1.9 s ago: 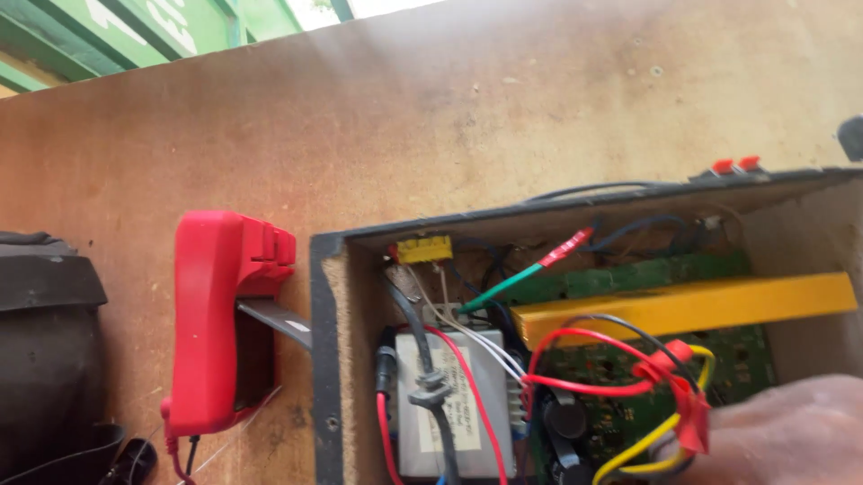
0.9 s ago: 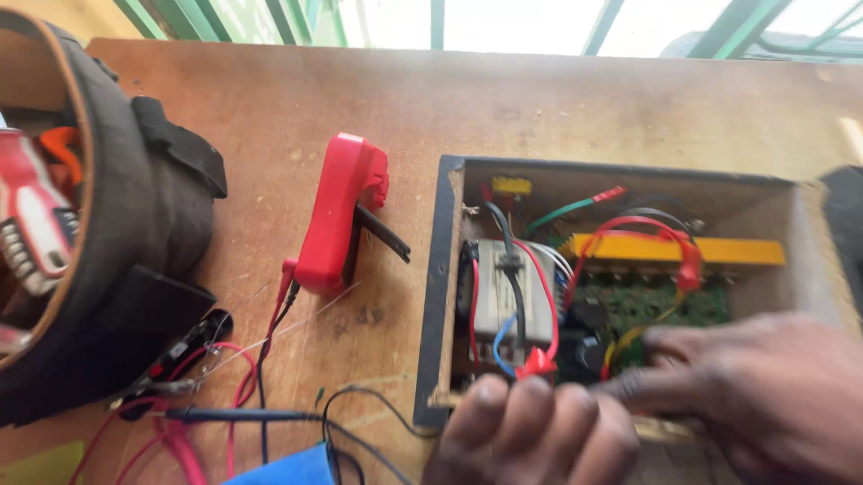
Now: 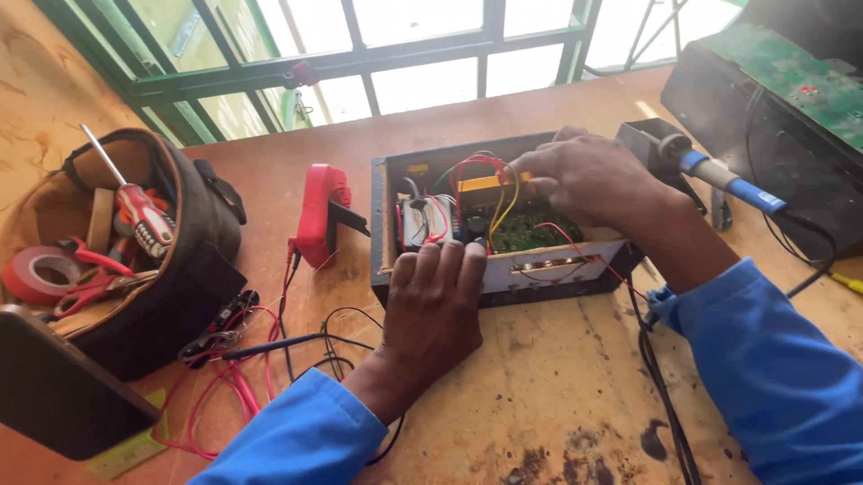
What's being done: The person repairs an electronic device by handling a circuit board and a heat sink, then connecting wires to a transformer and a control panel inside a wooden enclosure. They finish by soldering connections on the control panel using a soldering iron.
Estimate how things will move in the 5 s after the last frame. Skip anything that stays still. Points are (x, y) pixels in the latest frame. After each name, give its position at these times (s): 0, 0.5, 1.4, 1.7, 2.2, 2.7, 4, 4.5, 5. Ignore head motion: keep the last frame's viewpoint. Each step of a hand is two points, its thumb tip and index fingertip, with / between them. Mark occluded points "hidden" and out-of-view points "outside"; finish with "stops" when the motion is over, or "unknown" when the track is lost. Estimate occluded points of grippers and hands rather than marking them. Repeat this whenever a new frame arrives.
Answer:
left hand: (462, 283)/(474, 256) (512, 297)/(523, 280) (582, 353)/(567, 357) (588, 372)/(580, 380) (486, 281)/(488, 234) (480, 283)/(489, 235) unknown
right hand: (519, 188)/(504, 178) (587, 214)/(589, 224) (619, 319)/(623, 308) (603, 291)/(596, 247) (543, 271)/(526, 232) (546, 279)/(512, 231) (489, 226)/(491, 241) (518, 281)/(508, 275) (508, 274)/(500, 273)

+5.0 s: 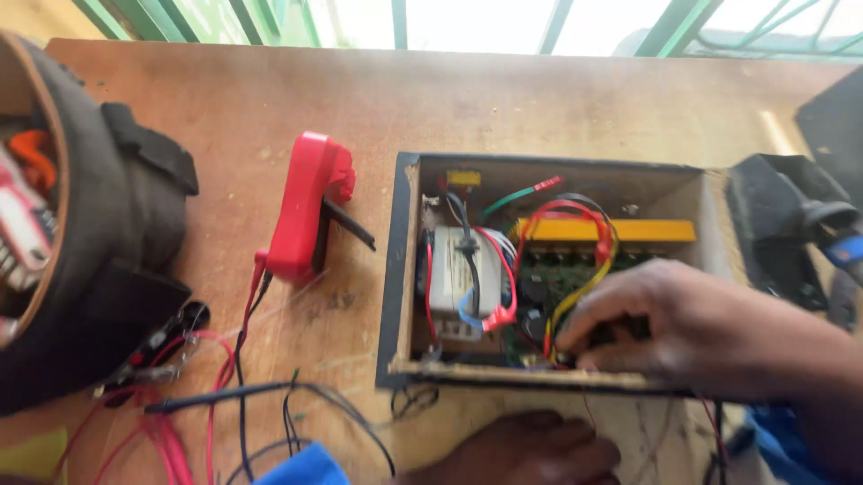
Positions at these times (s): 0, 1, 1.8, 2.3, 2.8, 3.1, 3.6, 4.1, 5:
thin blue and orange wire pair: hidden (606, 390) (643, 436) (681, 460) (669, 447) outside outside outside outside
left hand: outside/(587, 481) outside (605, 429)/(612, 424) (629, 425)/(594, 438) (592, 401)/(586, 430) (540, 426)/(569, 433) outside outside (373, 462)/(386, 453)
right hand: (580, 371)/(565, 357) (606, 368)/(603, 376) (598, 378)/(607, 392) (684, 384)/(664, 404) outside (669, 466)/(655, 422) (609, 430)/(623, 415) outside outside

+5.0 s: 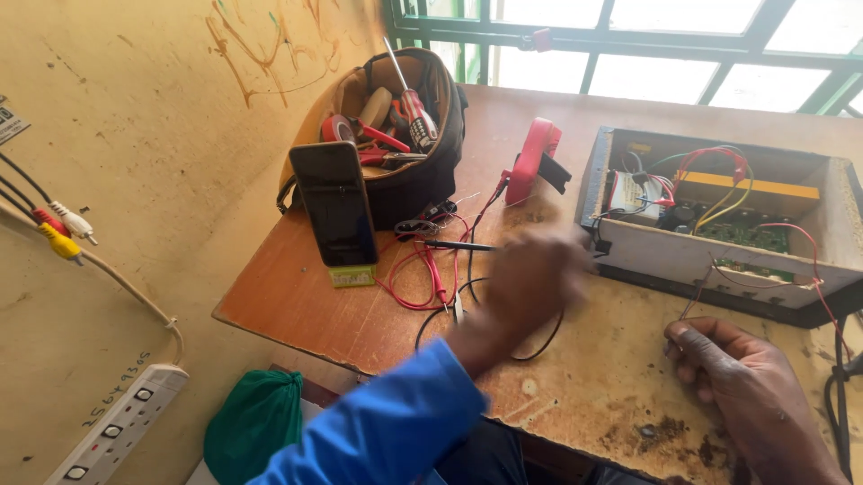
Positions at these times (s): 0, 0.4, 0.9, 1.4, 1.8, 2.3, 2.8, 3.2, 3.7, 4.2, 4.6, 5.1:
small green control panel board with black faceplate: (426, 220) (426, 220) (451, 209) (451, 179) (505, 147) (684, 342) (697, 348) (677, 336) (693, 345) (683, 331) (669, 331) (672, 334)
thin blue and orange wire pair: (693, 299) (692, 304) (696, 309) (698, 309) (697, 309) (738, 310) (730, 314) (732, 313) (728, 314) (710, 280) (696, 285) (700, 284)
left hand: (566, 271)/(575, 268) (429, 203)/(436, 210) (426, 215)/(431, 216) (440, 186)/(431, 185) (480, 127)/(486, 146) (684, 359)/(671, 374) (696, 335)/(696, 332) (660, 335)/(648, 335) (692, 355)/(702, 324) (667, 336)/(664, 334) (656, 334)/(614, 339) (650, 347)/(611, 340)
right hand: (674, 331)/(668, 344) (671, 338)/(670, 347) (677, 342)/(672, 350) (673, 346)/(671, 351) (675, 347)/(672, 350) (738, 345)/(736, 359) (733, 354)/(729, 357) (735, 352)/(731, 361) (733, 357)/(722, 355) (678, 316)/(678, 323) (675, 324)/(678, 335) (685, 316)/(681, 321)

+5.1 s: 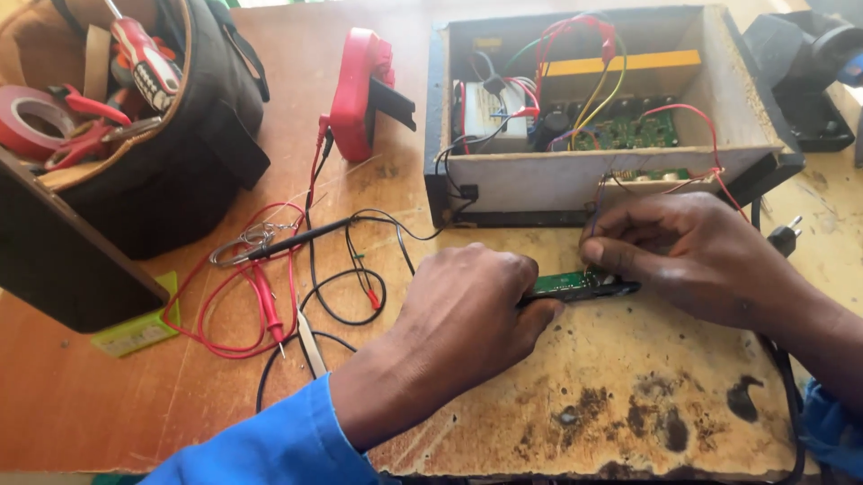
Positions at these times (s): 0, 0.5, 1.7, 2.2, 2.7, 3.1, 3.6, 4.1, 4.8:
small green control panel board with black faceplate: (574, 287) (582, 287) (597, 290) (592, 290) (592, 288) (592, 290) (593, 291) (586, 278) (574, 253)
thin blue and orange wire pair: (595, 209) (603, 210) (614, 223) (616, 228) (619, 232) (610, 229) (607, 225) (612, 208) (614, 235)
left hand: (555, 307)/(508, 309) (554, 306)/(516, 298) (549, 291)/(521, 305) (534, 293)/(514, 310) (538, 291)/(514, 308) (538, 297)/(516, 313) (565, 324)/(527, 322) (599, 267)/(633, 258) (610, 243)/(620, 218)
right hand: (586, 256)/(583, 262) (594, 254)/(590, 253) (612, 263)/(605, 258) (615, 267)/(607, 259) (618, 274)/(612, 267) (606, 279)/(600, 264) (601, 261)/(599, 251) (609, 291)/(617, 279) (631, 323)/(686, 283)

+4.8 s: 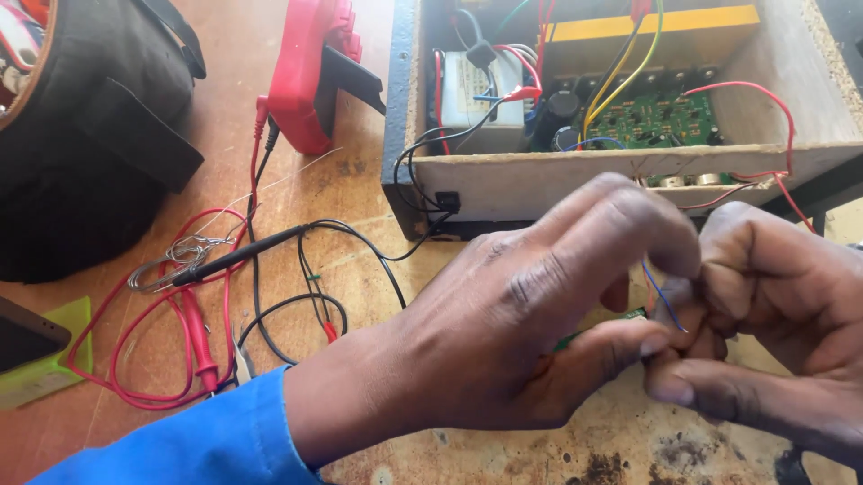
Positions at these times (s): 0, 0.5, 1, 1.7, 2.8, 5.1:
small green control panel board with black faceplate: (600, 327) (624, 322) (601, 356) (593, 361) (583, 342) (640, 303)
thin blue and orange wire pair: (651, 276) (633, 234) (648, 274) (636, 232) (608, 231) (624, 238)
left hand: (668, 331)/(674, 269) (614, 331)/(674, 353) (630, 286)/(685, 271) (636, 289)/(664, 267) (600, 294)/(610, 301) (640, 259)/(618, 282)
right hand: (665, 384)/(743, 334) (668, 401)/(751, 329) (656, 398)/(717, 334) (646, 374)/(704, 323) (684, 358)/(684, 265) unknown

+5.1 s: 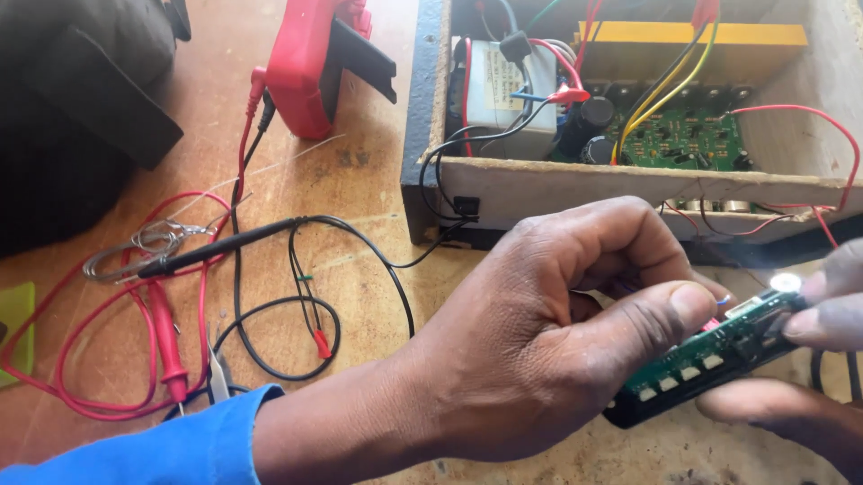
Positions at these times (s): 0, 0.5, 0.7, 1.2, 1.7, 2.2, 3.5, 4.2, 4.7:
small green control panel board with black faceplate: (704, 353) (683, 371) (681, 366) (694, 331) (712, 298) (728, 299) (733, 354) (775, 288) (756, 264)
thin blue and orange wire pair: (688, 276) (686, 297) (682, 293) (672, 261) (685, 301) (711, 278) hidden hidden hidden
left hand: (710, 304)/(674, 324) (698, 318)/(657, 338) (693, 316)/(641, 332) (682, 314)/(643, 332) (681, 314)/(642, 330) (722, 332)/(695, 354) (710, 352)/(689, 355) (846, 359)/(781, 355) (736, 302)/(702, 319)

